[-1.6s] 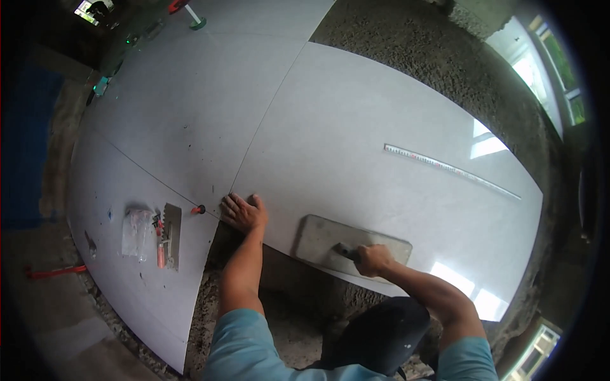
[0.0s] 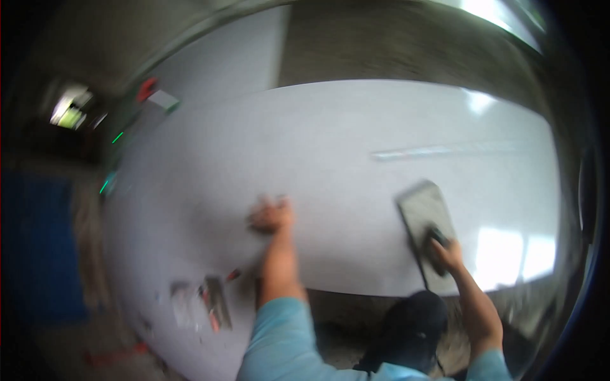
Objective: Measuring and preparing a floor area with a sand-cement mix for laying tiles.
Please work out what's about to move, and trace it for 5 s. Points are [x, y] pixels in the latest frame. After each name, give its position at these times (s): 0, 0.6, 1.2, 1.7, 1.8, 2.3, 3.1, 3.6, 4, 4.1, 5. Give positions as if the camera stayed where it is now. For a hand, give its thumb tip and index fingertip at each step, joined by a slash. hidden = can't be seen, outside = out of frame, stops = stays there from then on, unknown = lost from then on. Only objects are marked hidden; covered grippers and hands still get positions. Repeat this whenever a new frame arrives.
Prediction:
gray rubber tile beating float: [431, 236] [490, 247] [468, 252] [513, 260] [511, 252] [530, 242] [523, 259] [506, 260] [514, 271] [498, 254] [491, 231]
left hand: [285, 200]/[264, 197] [254, 200]/[238, 196] [444, 145]/[449, 125] [488, 164]/[491, 147] [487, 165]/[490, 148] [484, 169]/[489, 152] [485, 164]/[489, 148] [487, 164]/[489, 148] [488, 162]/[490, 145] [488, 169]/[491, 152] [460, 177]/[464, 160]
right hand: [433, 242]/[437, 253] [488, 247]/[477, 249] [472, 254]/[462, 264] [516, 253]/[506, 256] [514, 253]/[504, 259] [534, 247]/[526, 253] [525, 252]/[517, 257] [508, 257]/[499, 264] [517, 258]/[508, 263] [499, 256]/[490, 267] [490, 237]/[489, 244]

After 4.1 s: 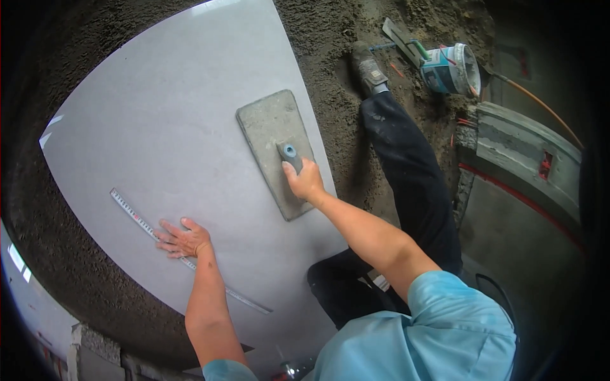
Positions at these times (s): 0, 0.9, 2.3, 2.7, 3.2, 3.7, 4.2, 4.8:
gray rubber tile beating float: [281, 153] [267, 191] [265, 302] [218, 281] [209, 286] [208, 304] [197, 270] [179, 244]
left hand: [185, 216]/[162, 220] [231, 255]/[212, 259] [320, 303]/[324, 309] [321, 303]/[322, 309] [272, 331]/[281, 336] [274, 329]/[284, 333] stops
right hand: [289, 163]/[301, 160] [279, 208]/[282, 195] [273, 311]/[267, 303] [222, 297]/[218, 281] [212, 299]/[216, 285] [221, 315]/[219, 302] [211, 288]/[210, 270] [177, 260]/[180, 241]

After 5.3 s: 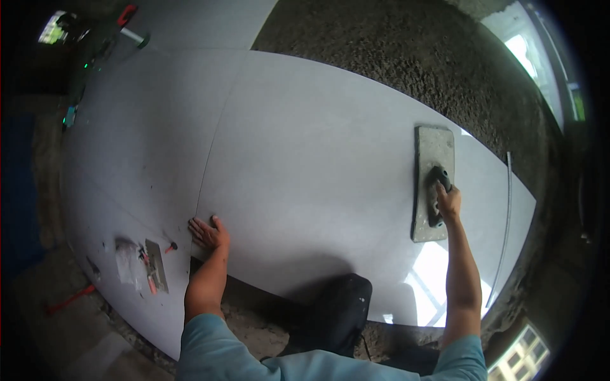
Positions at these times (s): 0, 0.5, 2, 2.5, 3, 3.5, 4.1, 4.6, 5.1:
gray rubber tile beating float: [434, 184] [378, 196] [417, 302] [422, 291] stops
steel measuring tape strip: [508, 229] [508, 229] [508, 229] [508, 229] [491, 261] [505, 350] [498, 355] stops
left hand: [216, 216]/[194, 216] [227, 217]/[204, 214] [309, 233]/[305, 211] [328, 259]/[330, 238] [320, 261]/[325, 239] [336, 272]/[342, 251] [331, 302]/[333, 299] [349, 321]/[350, 320] [357, 322]/[360, 321]
right hand: [441, 189]/[442, 196] [381, 202]/[392, 202] [427, 308]/[433, 305] [467, 285]/[474, 278] [485, 277]/[484, 273] [501, 341]/[504, 337] [497, 342]/[496, 341] stops

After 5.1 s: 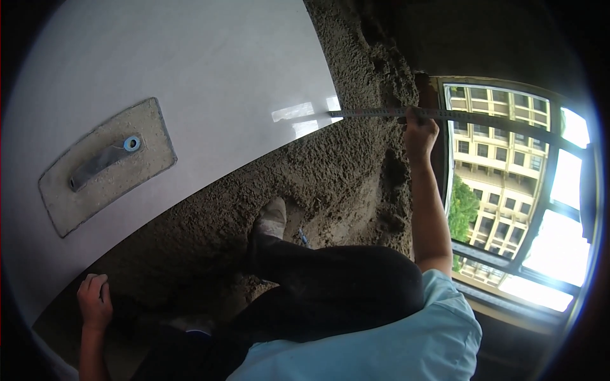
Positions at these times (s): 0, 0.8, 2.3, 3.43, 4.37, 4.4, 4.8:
gray rubber tile beating float: [107, 166] [107, 166] [107, 166] [107, 166] [107, 166] [107, 166] [158, 126]
steel measuring tape strip: [441, 114] outside hidden [78, 30] stops
left hand: [105, 284]/[104, 280] [193, 35]/[179, 17] [199, 37]/[182, 22] [180, 30]/[170, 21] [60, 233]/[38, 212] [59, 236]/[37, 215] [62, 245]/[35, 224]
right hand: [409, 108]/[409, 110] outside outside [562, 96]/[532, 83] [63, 117]/[74, 84] [74, 147]/[79, 113] [158, 141]/[167, 128]

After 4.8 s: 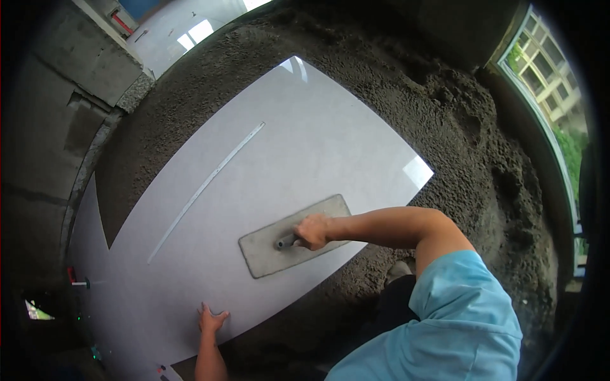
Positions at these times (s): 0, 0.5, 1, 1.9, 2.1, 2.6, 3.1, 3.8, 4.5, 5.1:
gray rubber tile beating float: [295, 236] [333, 120] [300, 84] [377, 152] [371, 156] [350, 154] [302, 216] [291, 254] [220, 303] [233, 301]
left hand: [228, 314]/[202, 300] [276, 236]/[252, 208] [279, 235]/[255, 209] [273, 233]/[253, 202] [268, 237]/[249, 208] [271, 262]/[243, 245] [261, 309]/[235, 301] [258, 315]/[240, 305] [211, 349]/[207, 343] [169, 342]/[164, 349]
right hand: [298, 245]/[302, 234] [346, 127]/[351, 132] [306, 91]/[314, 96] [370, 150]/[377, 155] [368, 156]/[376, 161] [367, 157]/[372, 156] [330, 213]/[325, 206] [301, 248]/[301, 237] [233, 295]/[231, 290] [238, 298]/[240, 291]

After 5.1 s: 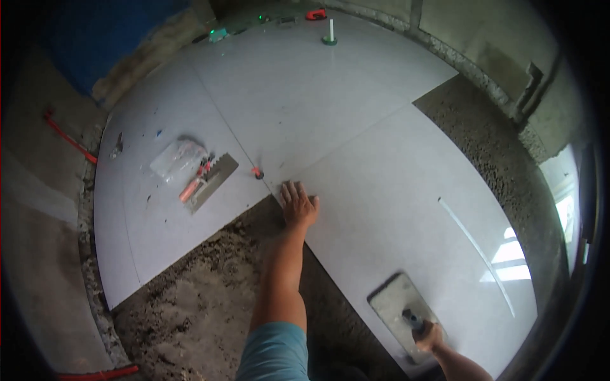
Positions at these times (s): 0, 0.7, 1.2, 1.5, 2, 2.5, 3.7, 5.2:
gray rubber tile beating float: [408, 318] [389, 250] [370, 212] [407, 214] [425, 245] [472, 195] [497, 238] [385, 208]
left hand: [318, 197]/[300, 181] [309, 192]/[292, 180] [306, 191]/[293, 179] [312, 191]/[298, 178] [346, 173]/[331, 155] [366, 159]/[351, 142] [350, 159]/[338, 144] [300, 197]/[280, 189]
right hand: [417, 329]/[421, 328] [399, 261]/[401, 261] [378, 213]/[385, 214] [415, 225]/[417, 226] [432, 252]/[435, 258] [470, 205]/[467, 208] [496, 244]/[491, 253] [399, 227]/[401, 224]

